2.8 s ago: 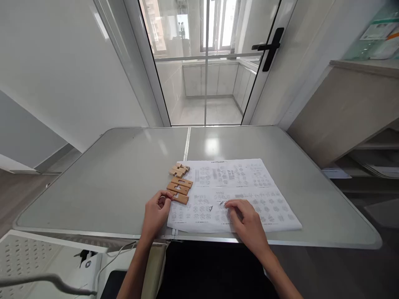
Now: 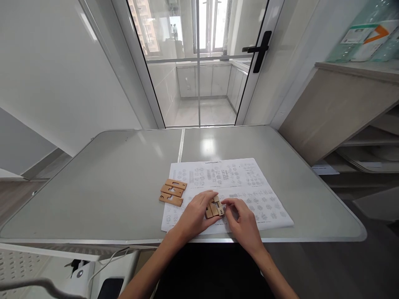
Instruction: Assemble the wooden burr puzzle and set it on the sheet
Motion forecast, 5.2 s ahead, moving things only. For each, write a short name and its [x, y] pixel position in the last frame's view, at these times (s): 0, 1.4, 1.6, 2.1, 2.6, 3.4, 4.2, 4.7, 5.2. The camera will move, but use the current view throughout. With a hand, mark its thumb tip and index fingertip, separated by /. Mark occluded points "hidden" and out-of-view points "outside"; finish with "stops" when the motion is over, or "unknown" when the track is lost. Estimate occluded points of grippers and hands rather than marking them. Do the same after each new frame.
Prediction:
light wooden notched puzzle piece: [209, 211] [179, 194] [182, 196] [194, 199] [193, 198] [196, 198] [199, 198] [203, 199] [203, 199]
light wooden puzzle piece with printed mark: [219, 206] [218, 205] [218, 201] [219, 199] [223, 197] [216, 203] [209, 206] [204, 206] [205, 206]
left hand: [219, 218]/[220, 195] [189, 198]/[188, 187] [191, 199]/[190, 186] [196, 201]/[203, 200] [197, 202]/[202, 199] [199, 204]/[203, 211] [201, 206]/[200, 224] [206, 210]/[200, 231] [207, 210]/[199, 230]
right hand: [228, 206]/[223, 204] [221, 214]/[217, 203] [223, 210]/[220, 201] [225, 206]/[223, 199] [228, 203]/[226, 199] [220, 209]/[221, 208] [214, 214]/[212, 206] [211, 215]/[209, 208] [211, 215]/[208, 210]

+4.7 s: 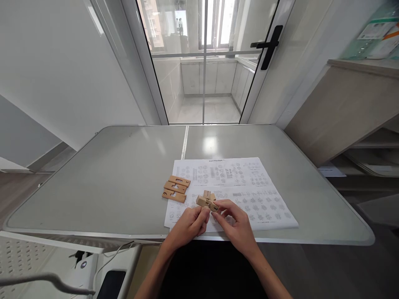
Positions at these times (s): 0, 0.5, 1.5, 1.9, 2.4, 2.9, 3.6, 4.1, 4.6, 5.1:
left hand: [210, 207]/[203, 228] [211, 207]/[202, 227] [210, 207]/[201, 226] [211, 208]/[202, 227] [212, 209]/[202, 229] [211, 210]/[210, 223] [212, 210]/[206, 228] [212, 210]/[202, 230] stops

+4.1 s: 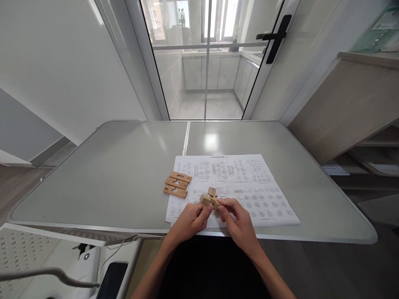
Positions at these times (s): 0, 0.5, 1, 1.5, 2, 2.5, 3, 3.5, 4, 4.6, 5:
light wooden notched puzzle piece: [211, 194] [211, 195] [211, 194] [211, 194] [210, 215] [209, 201] [202, 198] [204, 198] stops
light wooden puzzle piece with printed mark: [209, 201] [209, 201] [207, 201] [207, 201] [211, 214] [214, 208] [207, 205] stops
left hand: [214, 206]/[203, 225] [213, 206]/[202, 226] [212, 204]/[201, 225] [210, 202]/[202, 223] [215, 216]/[207, 229] [208, 201]/[207, 209] [201, 194]/[202, 202] [202, 194]/[203, 202] stops
right hand: [221, 207]/[217, 204] [220, 209]/[215, 207] [217, 212]/[209, 207] [216, 214]/[209, 208] [218, 207]/[215, 204] [215, 215]/[219, 214] [222, 208]/[219, 202] [219, 209]/[216, 197] [219, 208]/[216, 198] [218, 210]/[216, 202] [217, 212]/[219, 205]

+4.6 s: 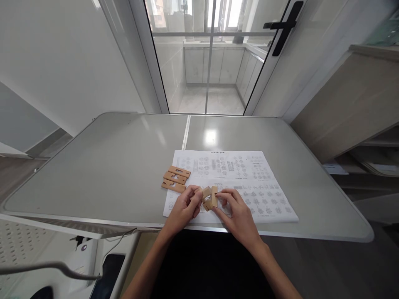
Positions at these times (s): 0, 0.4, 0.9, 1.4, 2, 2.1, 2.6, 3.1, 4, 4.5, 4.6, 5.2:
light wooden notched puzzle piece: [204, 194] [205, 195] [208, 197] [210, 197] [210, 195] [210, 196] [211, 197] [209, 195] [210, 196] [212, 201] [212, 201] [209, 203]
light wooden notched puzzle piece: [214, 197] [215, 199] [223, 200] [229, 202] [223, 202] [222, 202] [229, 212] [229, 209] [228, 208] [220, 207] [221, 205] [217, 209]
left hand: [201, 191]/[202, 198] [202, 192]/[203, 198] [204, 195]/[209, 191] [206, 199]/[212, 191] [205, 197]/[210, 189] [205, 197]/[210, 190] [206, 198]/[211, 190] [205, 196]/[210, 190] [206, 198]/[210, 190] [209, 201]/[214, 192] [209, 202]/[212, 190] [219, 222]/[216, 196]
right hand: [216, 205]/[215, 197] [215, 207]/[217, 200] [230, 197]/[216, 196] [237, 187]/[223, 203] [223, 204]/[219, 192] [223, 205]/[218, 195] [229, 195]/[225, 207] [227, 217]/[221, 193] [226, 210]/[218, 203] [224, 211]/[217, 204] [225, 210]/[222, 205] [222, 215]/[219, 209]

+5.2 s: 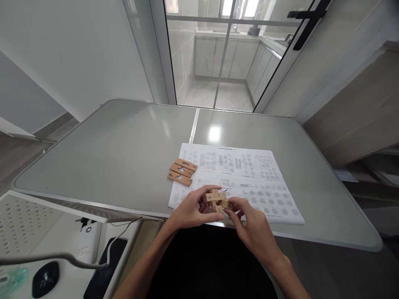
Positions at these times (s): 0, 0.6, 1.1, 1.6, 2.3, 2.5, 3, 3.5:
light wooden notched puzzle piece: [216, 197] [214, 201] [213, 202] [212, 200] [213, 201] [234, 187] hidden hidden
light wooden puzzle piece with printed mark: [217, 203] [217, 208] [219, 208] [216, 206] [217, 204] [236, 187] hidden hidden
light wooden notched puzzle piece: [223, 203] [221, 204] [222, 205] [221, 203] [219, 204] [237, 188] hidden hidden
left hand: [225, 216]/[223, 191] [224, 223]/[226, 192] [226, 227]/[228, 195] [222, 224]/[226, 194] [220, 222]/[224, 187] [220, 213]/[220, 180] [219, 209]/[223, 193] [219, 207]/[222, 195]
right hand: [228, 209]/[225, 204] [227, 210]/[220, 202] [226, 211]/[219, 206] [225, 206]/[218, 201] [227, 199]/[228, 223] [245, 187]/[244, 207] unknown

